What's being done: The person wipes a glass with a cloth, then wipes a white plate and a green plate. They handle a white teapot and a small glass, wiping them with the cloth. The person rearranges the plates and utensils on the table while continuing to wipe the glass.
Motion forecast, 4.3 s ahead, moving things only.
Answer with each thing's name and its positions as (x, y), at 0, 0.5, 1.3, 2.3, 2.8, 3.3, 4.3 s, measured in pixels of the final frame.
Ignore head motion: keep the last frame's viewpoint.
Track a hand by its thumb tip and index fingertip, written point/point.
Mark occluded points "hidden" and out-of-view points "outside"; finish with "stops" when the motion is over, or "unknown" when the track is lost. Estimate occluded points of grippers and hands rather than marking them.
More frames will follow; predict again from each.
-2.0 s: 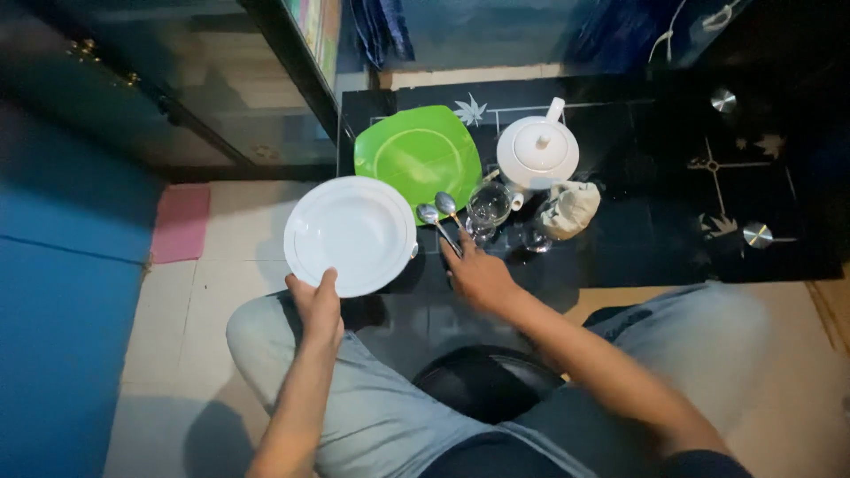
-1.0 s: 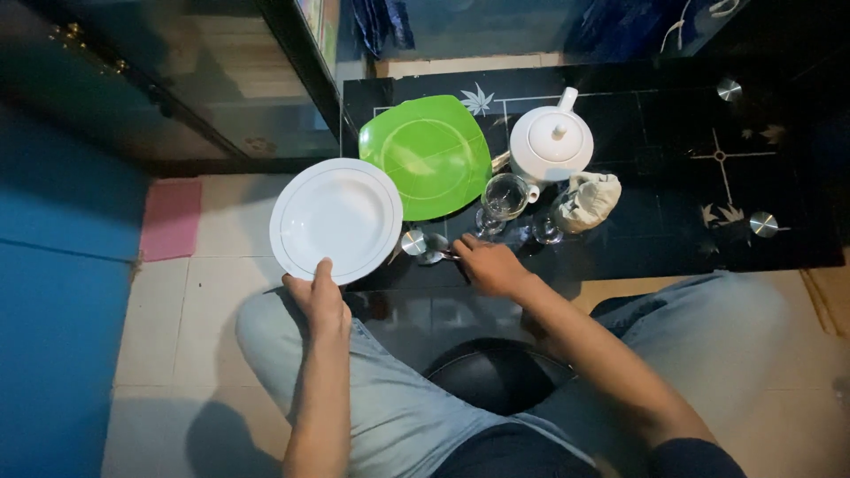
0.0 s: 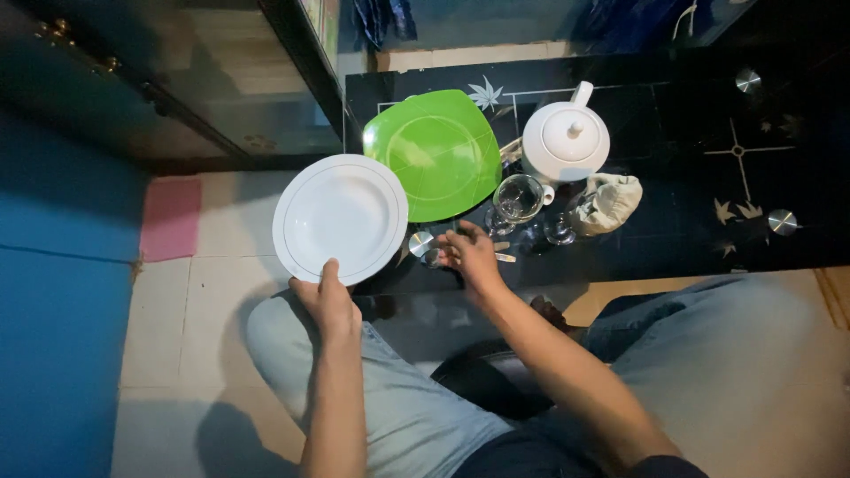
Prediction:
white plate: (340, 219) (332, 223) (296, 223) (373, 187) (390, 165) (388, 168) (396, 174)
green square plate: (432, 154) (433, 157) (421, 116) (759, 69) (717, 117) (701, 129) (685, 138)
left hand: (329, 260)/(292, 262) (326, 263)/(288, 264) (300, 266)/(266, 274) (364, 227)/(336, 225) (386, 198)/(356, 189) (385, 202)/(358, 187) (393, 198)/(342, 212)
right hand: (448, 232)/(459, 225) (441, 212)/(441, 216) (423, 174)/(426, 161) (735, 140)/(736, 133) (695, 169)/(695, 169) (682, 179)/(689, 180) (672, 191)/(662, 200)

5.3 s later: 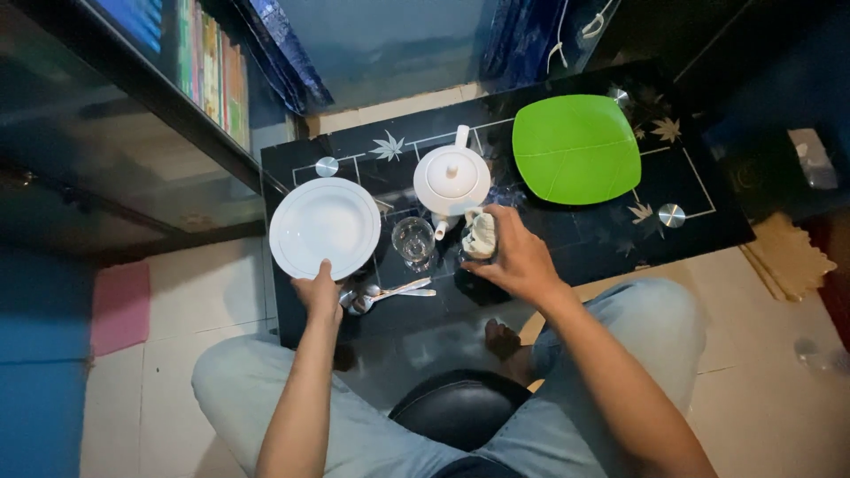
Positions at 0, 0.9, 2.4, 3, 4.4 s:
clear stemmed glass: (477, 250) (508, 236) (371, 311) (378, 321) (393, 317)
cream cloth: (481, 234) (530, 225) (382, 312) (388, 320) (406, 314)
left hand: (330, 257)/(298, 268) (300, 280)/(301, 292) (361, 349)/(357, 294) (364, 338)/(369, 305) (374, 336)/(384, 300)
right hand: (466, 265)/(483, 209) (500, 249)/(536, 199) (390, 289)/(399, 295) (404, 323)/(399, 308) (412, 308)/(420, 301)

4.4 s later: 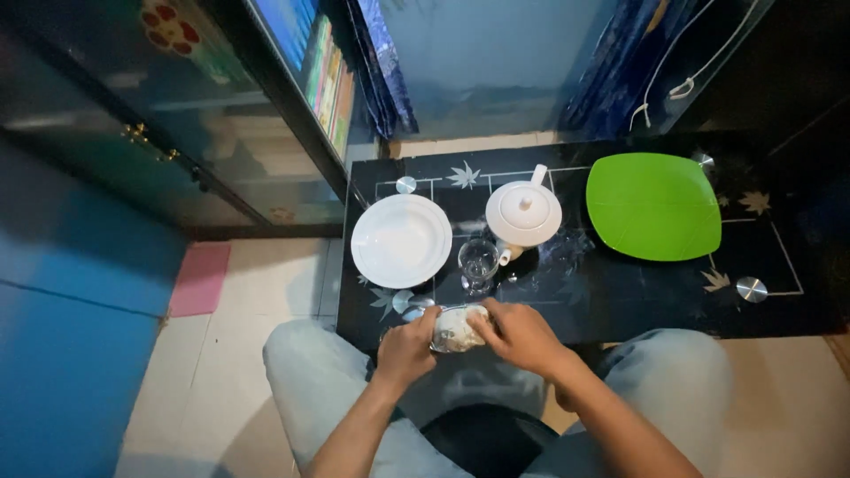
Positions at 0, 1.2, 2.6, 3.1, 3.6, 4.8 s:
clear stemmed glass: (445, 331) (437, 331) (429, 345) (412, 331) (414, 325) (433, 329)
cream cloth: (461, 328) (454, 329) (449, 344) (446, 335) (450, 328) (463, 326)
left hand: (425, 344)/(441, 311) (428, 349)/(429, 311) (429, 359)/(433, 323) (430, 327)/(427, 306) (428, 322)/(410, 313) (428, 357)/(437, 305)
right hand: (469, 321)/(477, 318) (476, 351)/(472, 320) (465, 365)/(472, 349) (455, 349)/(460, 356) (462, 323)/(468, 349) (465, 326)/(492, 362)

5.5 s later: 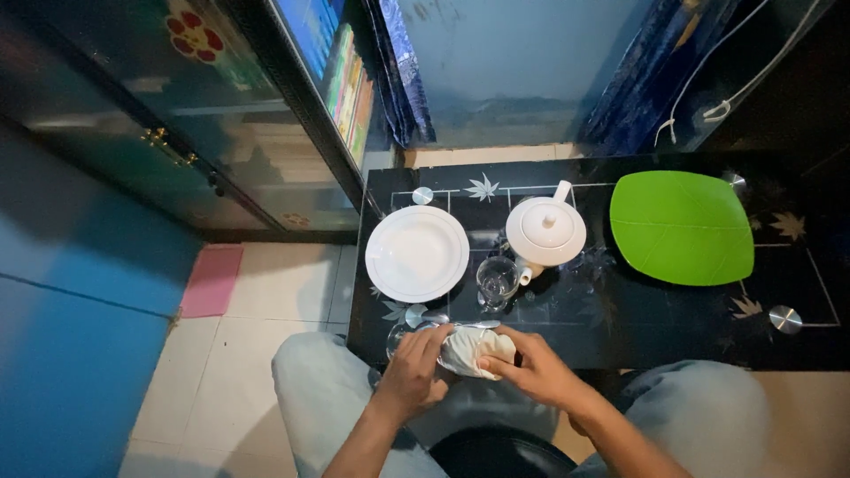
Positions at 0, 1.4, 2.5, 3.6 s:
clear stemmed glass: (442, 348) (438, 342) (448, 368) (446, 348)
cream cloth: (478, 352) (475, 348) (464, 369) (473, 351)
left hand: (438, 378)/(452, 327) (429, 365)/(452, 324) (462, 397)/(454, 344) (442, 374)/(453, 327)

